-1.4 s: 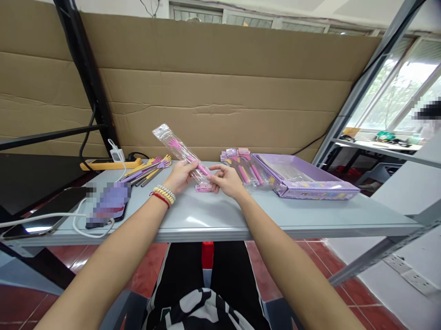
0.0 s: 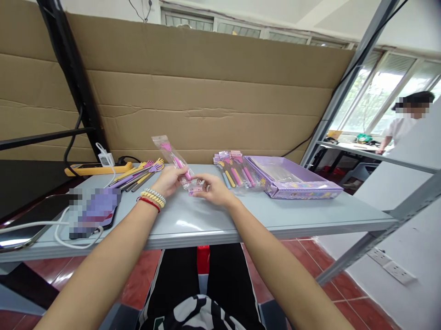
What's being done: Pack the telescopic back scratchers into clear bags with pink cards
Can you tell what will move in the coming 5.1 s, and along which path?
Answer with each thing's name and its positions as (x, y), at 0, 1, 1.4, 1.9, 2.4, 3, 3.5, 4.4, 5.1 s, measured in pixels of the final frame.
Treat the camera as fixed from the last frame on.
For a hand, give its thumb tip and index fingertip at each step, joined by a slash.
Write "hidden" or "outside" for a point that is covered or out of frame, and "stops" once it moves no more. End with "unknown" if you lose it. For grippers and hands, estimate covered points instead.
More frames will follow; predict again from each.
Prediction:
pink telescopic back scratcher: (178, 162) (199, 158) (201, 159) (213, 161) (212, 162) (189, 159) (184, 152) (203, 163) (206, 170)
clear plastic bag: (174, 159) (199, 154) (203, 150) (216, 154) (215, 157) (191, 155) (186, 145) (208, 158) (214, 165)
pink header card: (196, 191) (196, 191) (196, 191) (196, 191) (196, 191) (196, 191) (196, 190) (233, 157) (236, 156)
left hand: (193, 167)/(187, 172) (205, 179)/(203, 179) (205, 185)/(208, 174) (204, 185)/(202, 181) (206, 189)/(200, 180) (191, 177)/(186, 176) (179, 173)/(179, 169) (186, 178)/(189, 177) (186, 180)/(191, 178)
right hand: (193, 195)/(190, 180) (196, 183)/(207, 183) (196, 181)/(203, 179) (195, 181)/(202, 182) (195, 182)/(203, 185) (206, 177)/(207, 180) (199, 195)/(198, 185) (229, 159)/(228, 161) (235, 160)/(234, 162)

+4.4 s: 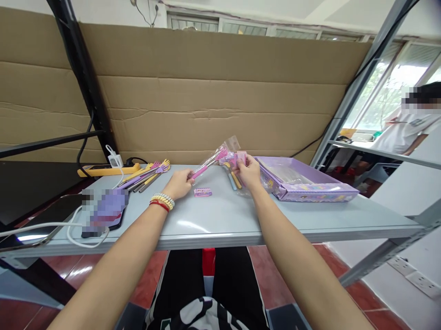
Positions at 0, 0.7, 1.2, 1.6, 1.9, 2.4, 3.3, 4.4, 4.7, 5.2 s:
pink telescopic back scratcher: (209, 164) (212, 171) (216, 174) (213, 172) (212, 172) (211, 172) (210, 172) (210, 165) (210, 164) (221, 156)
clear plastic bag: (214, 159) (220, 167) (224, 171) (222, 168) (221, 168) (220, 168) (218, 168) (215, 159) (212, 160) (223, 152)
pink header card: (240, 159) (242, 157) (247, 157) (248, 158) (245, 159) (245, 158) (241, 159) (232, 139) (221, 141) (231, 130)
left hand: (192, 180)/(195, 178) (192, 181)/(196, 180) (192, 182)/(197, 180) (190, 180)/(194, 179) (188, 180)/(193, 177) (188, 180)/(192, 178) (188, 180)/(192, 178) (203, 180)/(200, 179) (208, 179)/(204, 180) (209, 173)/(217, 176)
right hand: (235, 160)/(235, 162) (241, 161)/(240, 163) (251, 155)/(253, 161) (249, 156)/(251, 155) (250, 158)/(249, 159) (249, 160)/(251, 160) (238, 161)/(240, 166) (230, 160)/(240, 155) (198, 191)/(205, 191) (203, 179)/(216, 186)

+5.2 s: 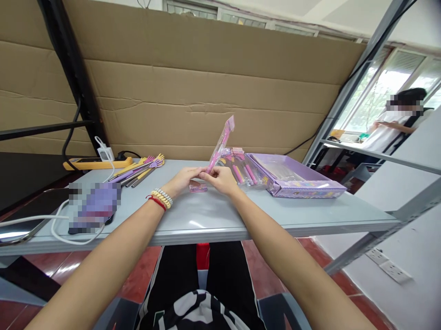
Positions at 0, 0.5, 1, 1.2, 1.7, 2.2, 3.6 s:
pink telescopic back scratcher: (218, 151) (228, 135) (286, 153) (280, 170) (262, 160) hidden (251, 167)
clear plastic bag: (220, 147) (229, 128) (284, 150) (278, 168) (260, 156) hidden (250, 165)
pink header card: (229, 124) (236, 99) (277, 134) (266, 136) (246, 141) hidden (241, 150)
left hand: (206, 168)/(213, 172) (202, 165)/(208, 169) (198, 165)/(197, 170) (199, 170)/(197, 174) (201, 174)/(198, 177) (200, 178)/(198, 180) (151, 170)/(143, 167)
right hand: (200, 174)/(212, 181) (224, 167)/(228, 173) (291, 165)/(295, 172) (284, 175)/(288, 180) (271, 164)/(275, 171) unknown

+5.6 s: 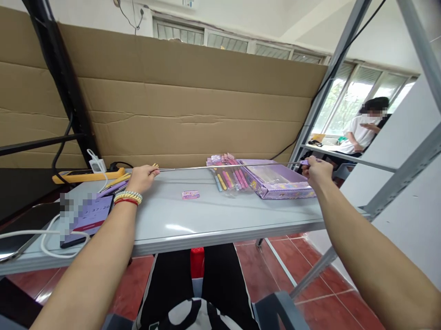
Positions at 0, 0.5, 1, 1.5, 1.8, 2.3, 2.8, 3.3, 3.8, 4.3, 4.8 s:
purple telescopic back scratcher: (231, 166) (205, 171) (207, 171) (216, 174) (215, 174) (215, 172) (216, 173) (216, 175) (212, 173) (199, 179) (194, 184)
purple handle sleeve: hidden hidden hidden hidden hidden (179, 176) (181, 178) (185, 180) (186, 179) (173, 178) (168, 182)
left hand: (159, 171)/(161, 172) (185, 176)/(187, 178) (191, 174)/(191, 172) (132, 182)/(122, 181) (134, 182)/(128, 182) (176, 177)/(180, 175) (179, 179)/(183, 178) (184, 181)/(187, 182) (187, 180)/(189, 182) (178, 178)/(178, 180) (164, 173)/(161, 181)

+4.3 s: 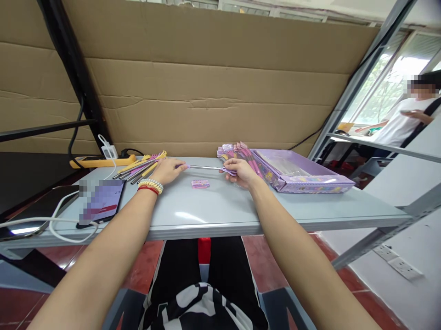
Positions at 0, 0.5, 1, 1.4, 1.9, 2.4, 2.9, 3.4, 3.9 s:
purple telescopic back scratcher: (209, 168) (204, 172) (208, 171) (212, 171) (213, 169) (219, 165) (221, 162) stops
purple handle sleeve: (182, 166) (177, 169) (189, 170) (196, 169) (196, 170) (203, 169) (202, 169) (207, 176) (209, 176)
left hand: (187, 165)/(187, 168) (173, 160)/(170, 168) (185, 162)/(178, 169) (190, 161)/(182, 168) (198, 166)/(191, 176) (203, 169)/(200, 174) (192, 163)/(190, 168) (171, 173)/(159, 169) (165, 173)/(157, 169)
right hand: (223, 166)/(227, 165) (215, 173)/(217, 172) (213, 172)/(213, 174) (213, 171)/(214, 173) (222, 167)/(219, 162) (215, 169)/(214, 163) (217, 161)/(217, 164) (220, 157)/(222, 165) (220, 157)/(223, 165)

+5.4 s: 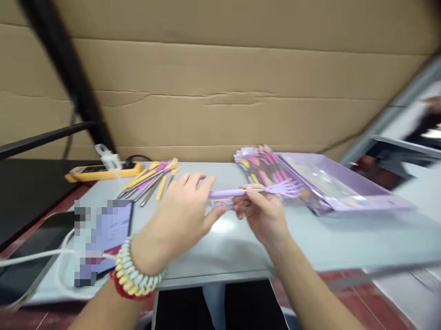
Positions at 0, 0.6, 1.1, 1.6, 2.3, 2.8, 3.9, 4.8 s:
purple telescopic back scratcher: (252, 192) (248, 180) (242, 172) (233, 177) (246, 178) (245, 177) (236, 179) (234, 183)
purple handle sleeve: (222, 194) (226, 184) (224, 179) (217, 179) (226, 186) (223, 185) (217, 185) (215, 187)
left hand: (223, 209)/(216, 194) (231, 189)/(216, 194) (224, 180)/(221, 183) (217, 175)/(203, 189) (174, 185)/(167, 177) (171, 182)/(169, 180) (222, 186)/(225, 179) (224, 187)/(223, 187)
right hand: (246, 188)/(242, 188) (268, 210)/(268, 203) (239, 169)/(237, 175) (231, 174)/(227, 175) (250, 163)/(245, 174) (250, 161)/(244, 173) (234, 175)/(235, 180) (236, 181)/(234, 180)

